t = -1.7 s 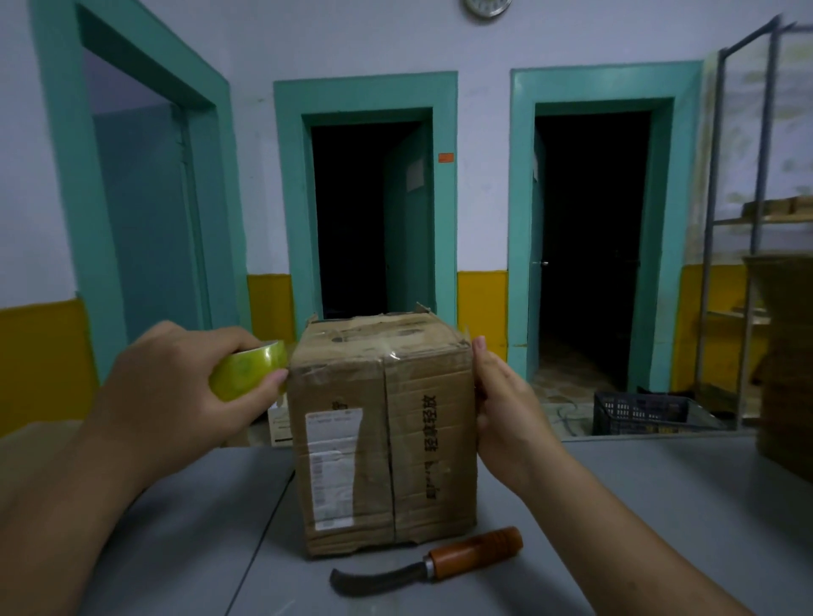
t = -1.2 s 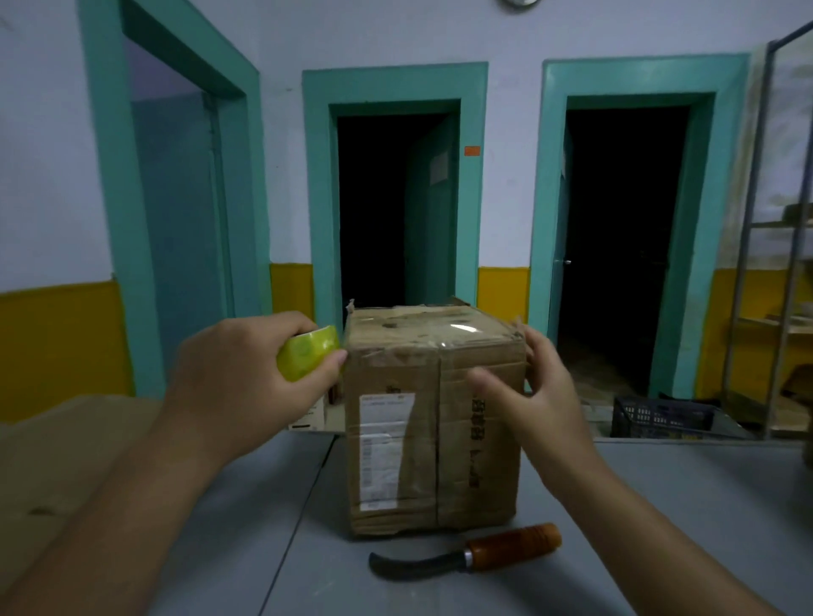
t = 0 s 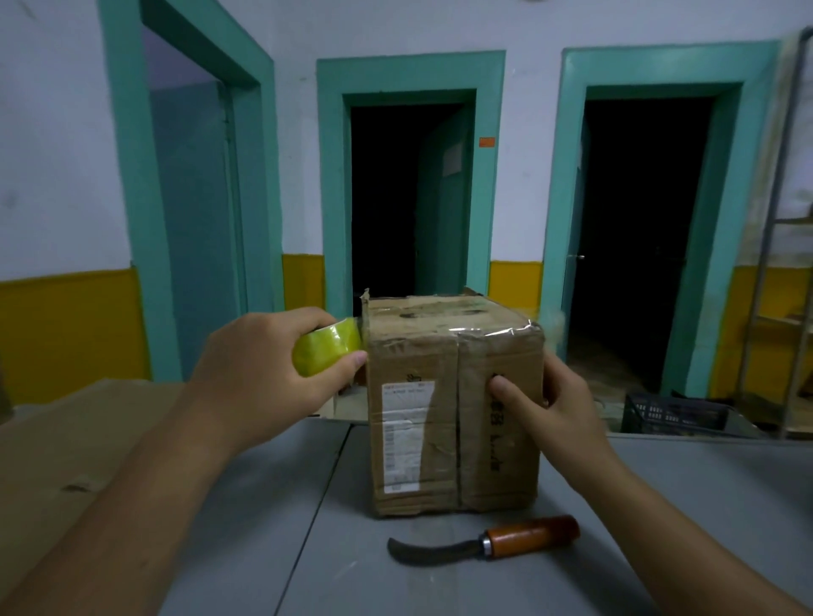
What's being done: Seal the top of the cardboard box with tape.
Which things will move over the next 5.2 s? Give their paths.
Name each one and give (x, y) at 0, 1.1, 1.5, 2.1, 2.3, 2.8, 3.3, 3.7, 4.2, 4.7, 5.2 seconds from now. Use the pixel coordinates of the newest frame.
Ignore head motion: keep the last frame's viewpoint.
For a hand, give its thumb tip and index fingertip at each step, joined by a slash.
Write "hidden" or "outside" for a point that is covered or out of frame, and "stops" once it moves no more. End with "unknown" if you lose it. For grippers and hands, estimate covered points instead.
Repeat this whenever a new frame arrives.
yellow-green roll of clear tape: (327, 347) (331, 350) (339, 352) (349, 352) (350, 352) (348, 346) (346, 347) (361, 357) (426, 360) stops
left hand: (364, 354)/(342, 344) (369, 359)/(346, 345) (376, 363)/(355, 345) (387, 365)/(366, 335) (385, 364)/(365, 340) (387, 357)/(367, 326) (396, 356)/(333, 372) (416, 367)/(393, 311) (462, 352)/(476, 300) (444, 351)/(456, 323) (452, 348)/(457, 304)
right hand: (501, 388)/(503, 350) (545, 327)/(536, 324) (535, 326)/(528, 311) (360, 383)/(394, 319) (369, 376)/(394, 324) (384, 386)/(401, 327) (388, 392)/(403, 329) (408, 394)/(412, 328) (468, 393)/(458, 318) (468, 390)/(459, 318) (464, 394)/(479, 303)

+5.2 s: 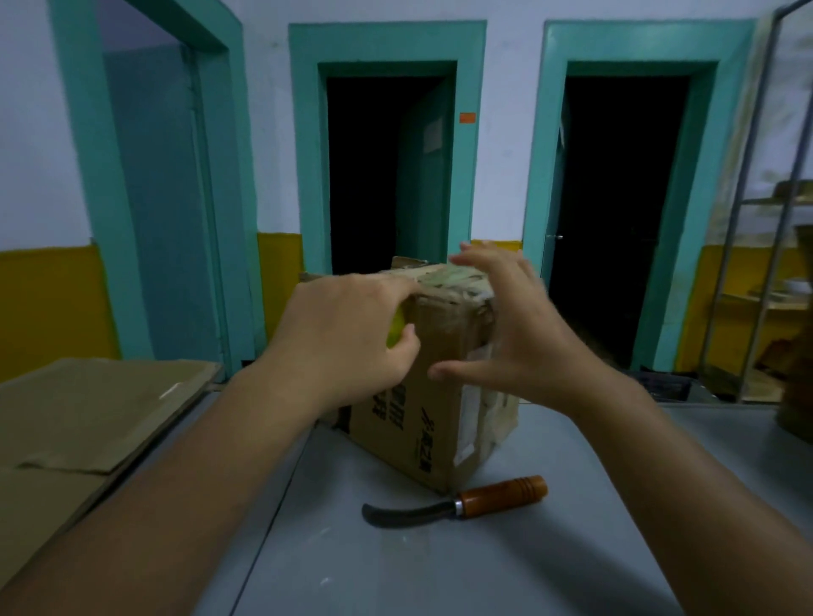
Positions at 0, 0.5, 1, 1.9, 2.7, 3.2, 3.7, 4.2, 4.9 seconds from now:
yellow-green roll of clear tape: (395, 328) (397, 331) (394, 327) hidden (388, 326) (386, 332) (384, 336) (392, 338) (330, 423)
curved knife with wooden handle: (459, 507) (464, 525) (515, 373) (473, 372) (448, 528) stops
left hand: (424, 315)/(429, 272) (424, 321)/(434, 284) (420, 317)/(425, 232) (419, 318)/(443, 244) (413, 317)/(435, 262) (409, 327)/(429, 266) (405, 332)/(423, 275) (406, 339)/(422, 281) (362, 442)/(364, 377)
right hand: (436, 361)/(452, 269) (481, 531)/(463, 513) (521, 392)/(508, 387) (467, 372)/(458, 399) (491, 319)/(490, 306) (420, 326)/(426, 293) (456, 314)/(471, 311) (440, 309)/(438, 300) (430, 330)/(440, 285)

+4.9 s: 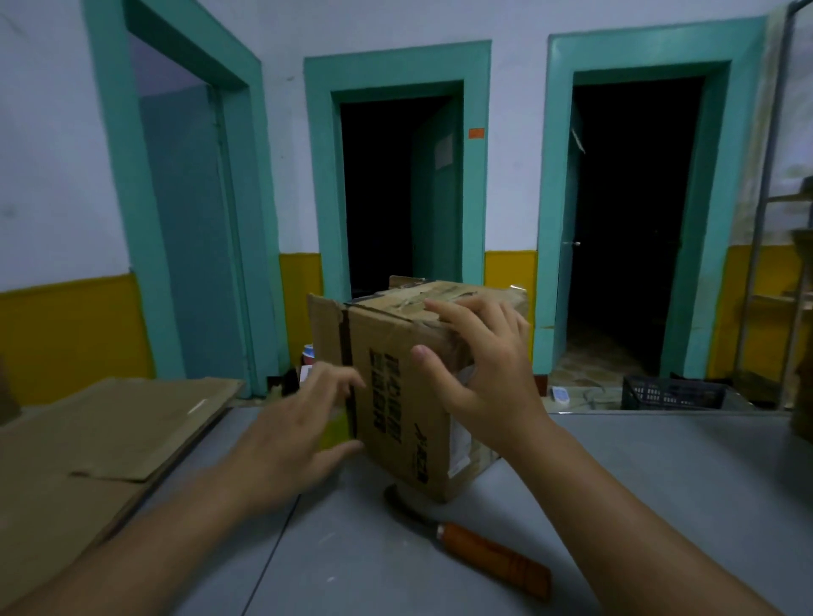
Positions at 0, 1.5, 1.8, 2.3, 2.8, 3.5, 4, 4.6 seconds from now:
small cardboard box with white label: (419, 387) (479, 372) stops
yellow-green roll of clear tape: (330, 432) (345, 463) stops
left hand: (365, 450)/(365, 390) (442, 335)/(442, 316) (440, 335)/(443, 316) (440, 338)/(445, 318) (447, 341)/(446, 319) (448, 346)/(446, 325) (446, 344)/(445, 321) (437, 338)/(401, 302)
right hand: (421, 346)/(430, 304) (546, 313)/(530, 292) (547, 309)/(530, 282) (554, 308)/(538, 296) (562, 293)/(578, 286) (573, 306)/(572, 299) (573, 296)/(559, 300) (565, 313)/(543, 307)

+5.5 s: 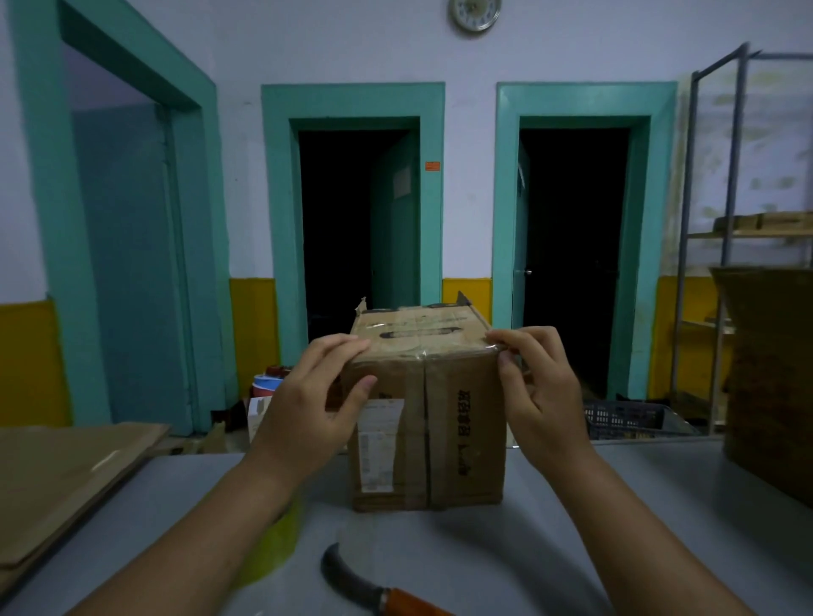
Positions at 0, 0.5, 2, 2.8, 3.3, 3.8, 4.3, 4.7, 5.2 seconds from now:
small cardboard box with white label: (424, 408) (424, 407) (418, 376) (379, 413) (388, 403) (396, 401) (394, 401) (411, 381) (442, 422)
left hand: (371, 377)/(364, 336) (370, 377)/(366, 336) (392, 404)/(353, 336) (351, 377)/(300, 344) (350, 371)/(314, 335) (366, 414)/(328, 333) (365, 403)/(323, 340) (363, 377)/(339, 370) (404, 409)/(368, 340)
right hand: (506, 353)/(489, 337) (501, 351)/(484, 333) (448, 402)/(482, 328) (441, 425)/(449, 369) (458, 380)/(461, 370) (477, 379)/(471, 372) (476, 370)/(471, 359) (446, 378)/(464, 312) (487, 332)/(508, 300)

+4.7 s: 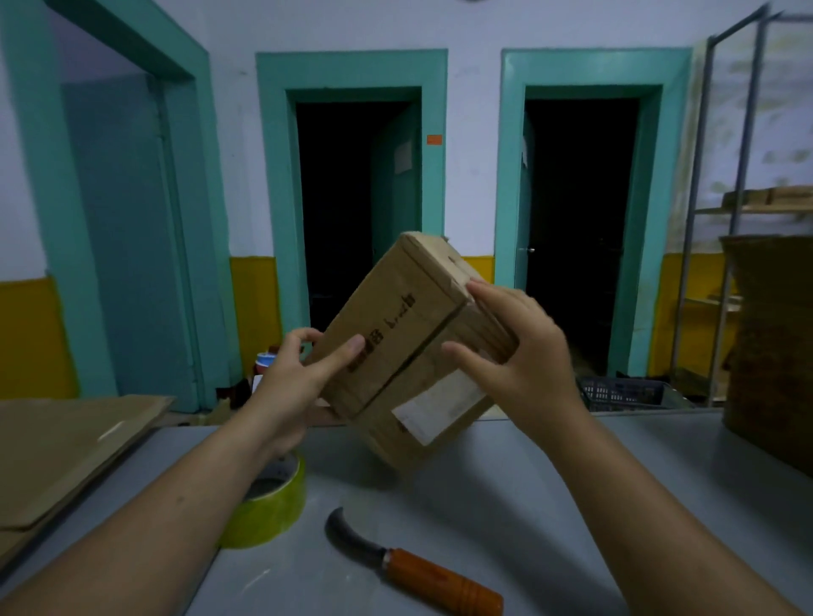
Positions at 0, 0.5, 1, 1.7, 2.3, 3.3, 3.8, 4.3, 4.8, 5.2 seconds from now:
small cardboard box with white label: (413, 352) (444, 392) stops
yellow-green roll of clear tape: (262, 500) (262, 500) (262, 500) (232, 545) (200, 488) (137, 505) (184, 336) (268, 312) (300, 300) (320, 305)
left hand: (364, 347)/(341, 342) (406, 378)/(369, 310) (411, 372)/(371, 327) (314, 473)/(287, 449) (241, 504)/(245, 457) (233, 399)/(157, 446) (274, 326)/(205, 348) (322, 324)/(268, 325) (344, 314)/(302, 307) (356, 318)/(307, 321)
right hand: (448, 347)/(467, 281) (491, 301)/(512, 268) (485, 307)/(485, 285) (388, 355)/(396, 323) (260, 463)/(291, 362) (411, 349)/(399, 362) (577, 289)/(568, 300) (558, 315)/(550, 316) (551, 308)/(548, 306) (537, 310)/(546, 294)

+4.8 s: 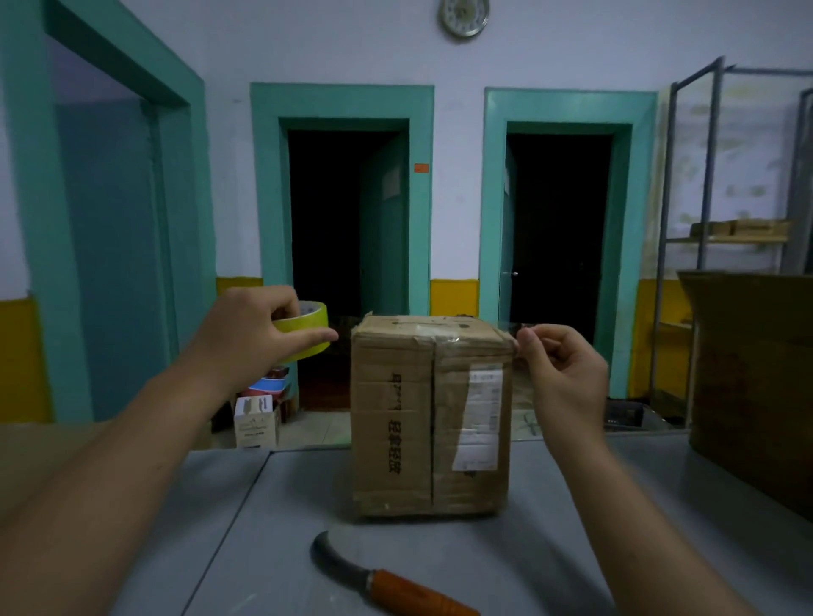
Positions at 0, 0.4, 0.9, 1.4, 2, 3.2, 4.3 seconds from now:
small cardboard box with white label: (432, 417) (432, 417) (425, 424) (416, 424) (416, 424) (416, 424) (408, 419)
yellow-green roll of clear tape: (296, 331) (309, 336) (307, 342) (303, 353) (294, 375) (290, 361) (314, 360)
curved knife with wooden handle: (372, 583) (372, 583) (372, 583) (372, 583) (390, 491) (384, 390) (425, 390)
left hand: (333, 341)/(294, 334) (344, 344)/(298, 346) (340, 358)/(296, 358) (343, 352)/(294, 359) (294, 350)/(288, 364) (313, 342)/(316, 303) (330, 388)/(376, 326)
right hand: (525, 336)/(522, 334) (512, 337)/(521, 322) (508, 337)/(470, 355) (537, 333)/(523, 346) (395, 507)/(401, 510) (354, 416)/(373, 432) (403, 411)/(417, 426)

